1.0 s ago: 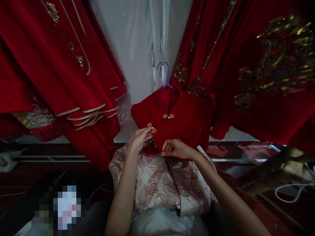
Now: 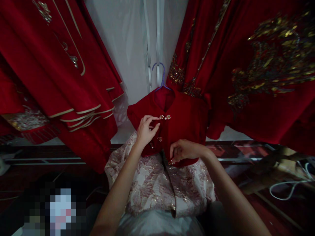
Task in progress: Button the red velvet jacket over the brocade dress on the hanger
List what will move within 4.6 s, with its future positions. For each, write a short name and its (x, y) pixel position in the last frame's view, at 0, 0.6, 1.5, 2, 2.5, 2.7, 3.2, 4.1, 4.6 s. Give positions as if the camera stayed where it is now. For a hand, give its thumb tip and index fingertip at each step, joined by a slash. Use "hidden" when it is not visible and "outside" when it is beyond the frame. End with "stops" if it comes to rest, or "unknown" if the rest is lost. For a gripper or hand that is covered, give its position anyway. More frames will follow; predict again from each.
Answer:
red velvet jacket: (168, 123) (172, 124) (163, 109) (164, 109) (162, 114) (136, 135) stops
pink and gold brocade dress: (159, 182) (159, 182) (162, 168) stops
left hand: (159, 124)/(160, 119) (169, 121)/(170, 120) (143, 109)/(140, 109) (133, 117)/(134, 114) (138, 107)/(139, 113) (136, 107)/(138, 110) (134, 123)/(135, 128) (166, 131)/(167, 132) (169, 130)/(170, 132)
right hand: (173, 162)/(171, 159) (181, 144)/(179, 143) (183, 104)/(194, 101) (190, 102)/(198, 105) (199, 101)/(197, 101) (198, 100)/(199, 100) (205, 117)/(207, 116) (218, 113)/(218, 113) (199, 99)/(198, 99)

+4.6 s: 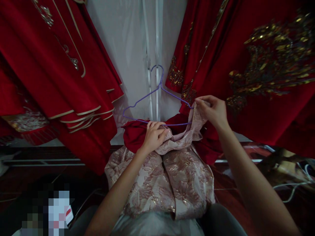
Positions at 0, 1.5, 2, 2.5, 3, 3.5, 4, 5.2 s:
red velvet jacket: (136, 135) (136, 135) (136, 135) (135, 136) (145, 121) (151, 118) (155, 116) (162, 125)
pink and gold brocade dress: (161, 170) (161, 168) (160, 167) (160, 167) (161, 169) (158, 181) stops
left hand: (168, 131)/(169, 133) (121, 112)/(123, 117) (140, 102)/(141, 106) (127, 124)/(128, 123) (151, 96)/(150, 103) (151, 107)/(149, 110) (150, 108)/(147, 111) (147, 106)/(147, 108)
right hand: (197, 101)/(197, 100) (190, 97)/(189, 97) (192, 97)/(192, 97) (190, 98)/(190, 98) (191, 100)/(192, 100) (181, 104)/(187, 105) (175, 101)/(180, 99) (162, 114)/(167, 117)

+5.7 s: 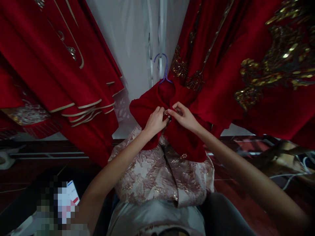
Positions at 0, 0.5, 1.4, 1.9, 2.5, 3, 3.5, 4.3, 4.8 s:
left hand: (167, 117)/(166, 114) (164, 116)/(161, 114) (167, 118)/(167, 116) (168, 117)/(169, 117) (165, 115)/(166, 118) (161, 123)/(164, 126) (163, 129)/(160, 128) (154, 125)/(152, 122) (151, 126)/(150, 123)
right hand: (169, 112)/(172, 112) (170, 116)/(169, 113) (170, 114)/(169, 111) (172, 114)/(170, 107) (178, 128)/(178, 123) (173, 128)/(173, 125) (161, 137)/(166, 132) (155, 124)/(153, 119) (155, 124)/(152, 120)

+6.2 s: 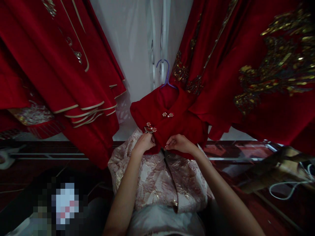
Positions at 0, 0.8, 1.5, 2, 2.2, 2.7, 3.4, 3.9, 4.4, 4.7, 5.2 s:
left hand: (153, 144)/(155, 142) (156, 144)/(157, 143) (155, 146)/(154, 141) (157, 145)/(154, 143) (157, 145)/(154, 144) (156, 144)/(154, 142) (151, 126)/(152, 126) (151, 124)/(153, 124) (164, 117)/(166, 114) (170, 117)/(169, 114) (171, 116)/(173, 116)
right hand: (168, 148)/(167, 146) (159, 141)/(158, 140) (165, 142)/(165, 137) (159, 145)/(159, 143) (159, 145)/(159, 143) (159, 146)/(160, 144) (167, 146)/(166, 144) (166, 148)/(165, 144) (177, 158)/(172, 155) (182, 157)/(176, 154) (180, 135)/(175, 130)

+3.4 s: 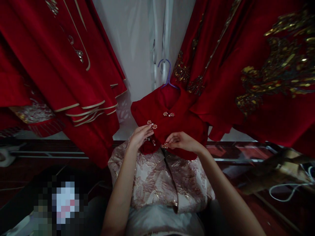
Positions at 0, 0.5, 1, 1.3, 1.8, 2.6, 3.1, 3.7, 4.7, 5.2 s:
red velvet jacket: (171, 121) (171, 121) (171, 122) (171, 122) (172, 122) (169, 108) (165, 109) (141, 132) (138, 135) (138, 135)
pink and gold brocade dress: (162, 178) (162, 178) (162, 178) (162, 178) (162, 178) (163, 165) (164, 164) (165, 164) (165, 165) (165, 167)
left hand: (152, 126)/(153, 126) (152, 124)/(154, 124) (165, 117)/(167, 114) (171, 117)/(170, 114) (172, 116)/(174, 116) (143, 105)/(138, 106) (135, 99)/(138, 105) (133, 106)/(136, 118) (140, 116)/(138, 122) (171, 123)/(171, 124)
right hand: (167, 146)/(167, 144) (167, 148)/(165, 144) (178, 158)/(172, 155) (183, 157)/(177, 154) (181, 135)/(176, 130) (194, 103)/(202, 100) (204, 94)/(204, 105) (205, 101)/(203, 100) (204, 116)/(204, 118) (205, 122)/(205, 124)

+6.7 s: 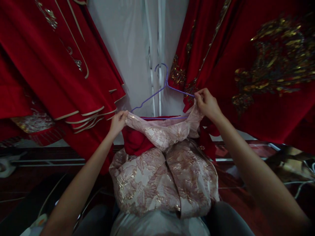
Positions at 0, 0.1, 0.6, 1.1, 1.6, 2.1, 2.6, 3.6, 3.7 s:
red velvet jacket: (138, 140) (138, 140) (138, 140) (138, 140) (138, 140) (134, 137) (152, 125) (163, 114) (164, 114)
left hand: (128, 112)/(129, 116) (126, 115)/(127, 119) (128, 111)/(130, 114) (131, 110)/(133, 110) (125, 106)/(123, 111) (128, 120)/(128, 121) (158, 99)/(157, 102) (152, 106)/(151, 107) (152, 106)/(151, 108)

